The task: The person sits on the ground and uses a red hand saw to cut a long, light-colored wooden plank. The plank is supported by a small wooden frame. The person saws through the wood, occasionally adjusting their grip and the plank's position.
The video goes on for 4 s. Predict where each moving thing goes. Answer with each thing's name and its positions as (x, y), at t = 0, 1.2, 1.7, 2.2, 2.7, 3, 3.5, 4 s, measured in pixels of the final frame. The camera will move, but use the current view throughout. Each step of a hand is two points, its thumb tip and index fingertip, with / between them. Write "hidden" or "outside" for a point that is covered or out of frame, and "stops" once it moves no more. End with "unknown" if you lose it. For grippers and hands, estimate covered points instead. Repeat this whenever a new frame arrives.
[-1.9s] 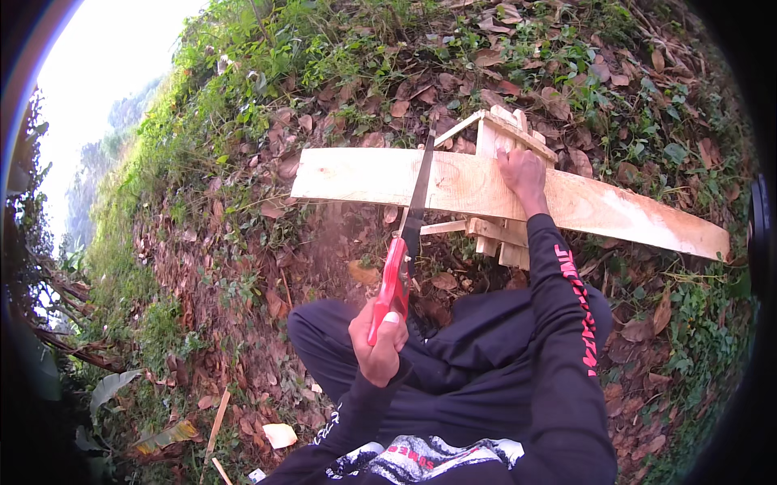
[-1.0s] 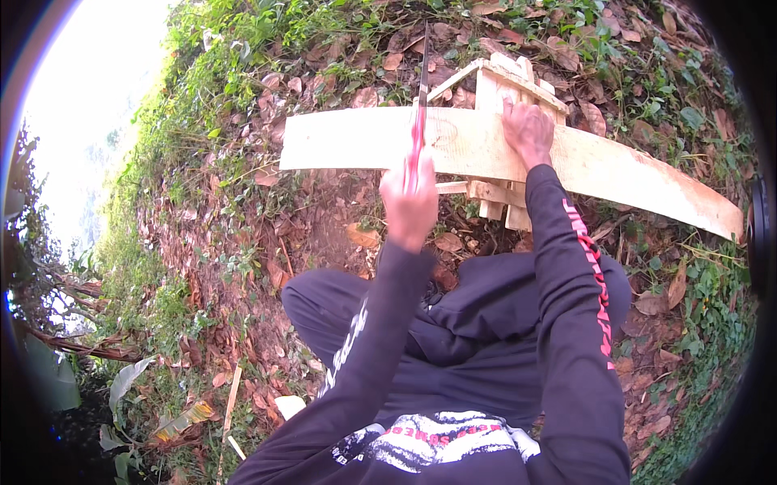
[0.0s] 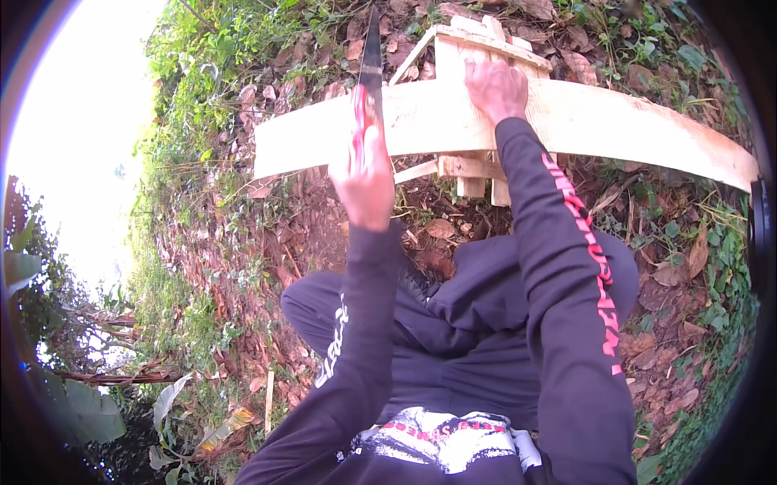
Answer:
red-handled hand saw: (368, 92) (376, 97) (376, 135) (348, 174) (351, 174) (332, 180) (312, 190) (319, 182)
long pale wooden plank: (474, 116) (479, 115) (486, 105) (484, 101) (494, 98) (516, 98) (484, 113) (463, 119)
left hand: (369, 156)/(371, 152) (370, 141)/(372, 158) (375, 203)/(376, 215) (336, 240)/(346, 258) (363, 245)/(365, 247) (335, 239)/(346, 251) (319, 255)/(331, 261) (326, 263)/(326, 255)
right hand: (470, 60)/(484, 91) (475, 52)/(487, 87) (476, 50)/(487, 74) (465, 56)/(481, 42) (484, 75)/(501, 62) (545, 54)/(562, 69) (502, 67)/(518, 72) (456, 69)/(478, 55)

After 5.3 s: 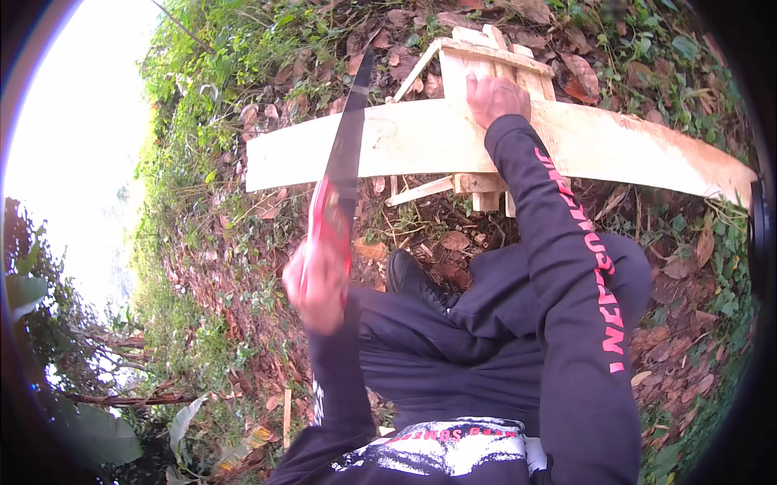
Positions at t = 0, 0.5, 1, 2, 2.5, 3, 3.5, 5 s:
red-handled hand saw: (340, 182) (343, 183) (345, 161) (344, 122) (344, 141) (334, 112) (336, 105) (325, 179)
left hand: (310, 240)/(329, 257) (321, 248)/(337, 267) (335, 217)/(347, 238) (338, 197)/(342, 198) (349, 202)/(350, 197) (337, 169)/(346, 173) (337, 164)/(337, 169) (312, 221)/(318, 238)

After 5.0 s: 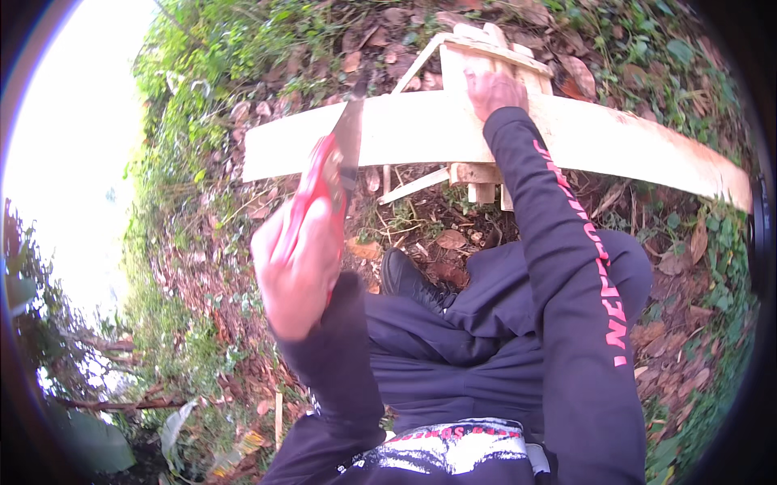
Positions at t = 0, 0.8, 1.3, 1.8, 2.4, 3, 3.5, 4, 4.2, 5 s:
red-handled hand saw: (338, 155) (301, 165) (309, 175) (243, 206) (231, 216) (370, 164) (353, 172) (354, 169) (364, 172) (354, 142)
long pale wooden plank: (467, 127) (490, 110) (509, 104) (515, 108) (491, 112) (504, 122) (479, 119) (481, 119) (484, 119) (551, 127)
left hand: (321, 199)/(326, 218) (305, 203)/(322, 203) (343, 228)/(332, 201) (280, 261)/(267, 236) (253, 287)/(275, 270) (380, 237)/(368, 251) (349, 229)/(368, 254) (372, 249)/(372, 242) (375, 243)/(371, 240) (355, 179)/(359, 177)
right hand: (470, 67)/(486, 88) (525, 96)/(530, 80) (543, 96)/(548, 84) (542, 100)/(545, 85) (531, 119)/(536, 96) (508, 135)/(518, 109) (472, 104)/(484, 79) (482, 80)/(496, 92) (483, 78)/(497, 92) (469, 79)/(478, 90)

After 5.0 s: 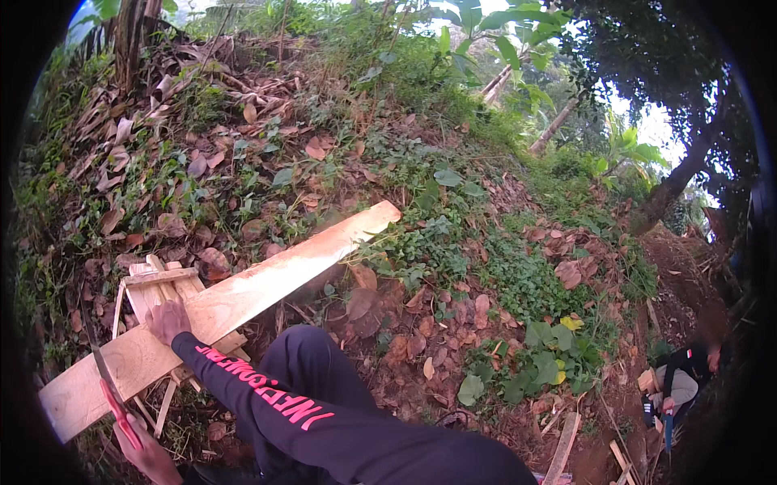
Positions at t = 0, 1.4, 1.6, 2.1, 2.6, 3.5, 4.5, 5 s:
red-handled hand saw: (109, 390) (98, 391) (117, 422) (110, 406) (109, 401) (93, 361) (90, 352) (94, 366)
long pale wooden plank: (212, 313) (190, 330) (185, 332) (201, 324) (201, 321) (198, 321) (192, 327) (190, 331)
left hand: (126, 417)/(128, 417) (122, 435)/(131, 446) (146, 468)/(156, 476) (131, 448)/(136, 447) (128, 443)/(134, 444) (107, 394)/(112, 402) (110, 390)/(112, 395) (119, 412)/(123, 418)

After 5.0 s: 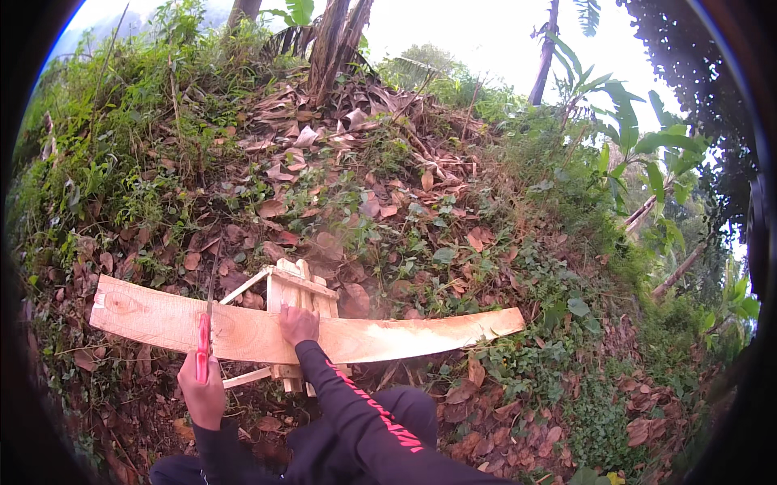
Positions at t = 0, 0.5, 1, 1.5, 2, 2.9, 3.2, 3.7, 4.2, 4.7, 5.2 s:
red-handled hand saw: (208, 315) (209, 303) (210, 296) (205, 300) (204, 304) (204, 374) (203, 286) (202, 394) (205, 309) (209, 358) (209, 362)
long pale wooden plank: (306, 339) (304, 335) (307, 331) (306, 335) (306, 332) (290, 336) (284, 338) (288, 335) stops
left hand: (205, 362)/(204, 369) (211, 342)/(206, 350) (208, 329)/(203, 338) (202, 332)/(199, 340) (200, 338)/(198, 343) (207, 418)/(210, 426) (203, 316)/(203, 325) (212, 446)/(214, 450) (212, 338)/(208, 345) (217, 400)/(216, 406) (218, 411)/(218, 413)

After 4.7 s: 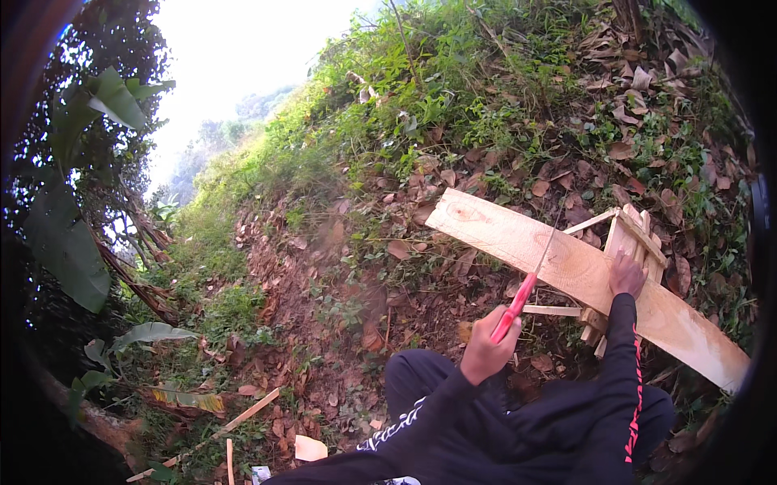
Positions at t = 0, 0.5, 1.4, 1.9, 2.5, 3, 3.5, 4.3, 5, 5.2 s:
red-handled hand saw: (532, 276) (531, 280) (545, 225) (515, 291) (513, 294) (546, 237) (559, 216) (548, 227) (547, 221) (519, 276)
long pale wooden plank: (609, 284) (610, 285) (611, 283) (610, 292) (619, 294) (624, 295) (629, 292) (628, 291) (628, 290) (623, 296)
left hand: (517, 316)/(513, 321) (512, 326)/(511, 328) (540, 253)/(534, 260) (503, 328)/(499, 334) (488, 336)/(485, 346) (538, 274)/(530, 280) (556, 244)/(545, 253) (533, 259)/(527, 269) (534, 236)/(532, 259) (499, 286)/(502, 310)
right hand: (620, 248)/(622, 266) (619, 249)/(619, 266) (617, 246)/(616, 261) (614, 249)/(614, 268) (614, 248)/(612, 267) (613, 249)/(610, 266) (614, 247)/(611, 264) (614, 243)/(612, 256) (606, 243)/(606, 259) (606, 245)/(605, 260)

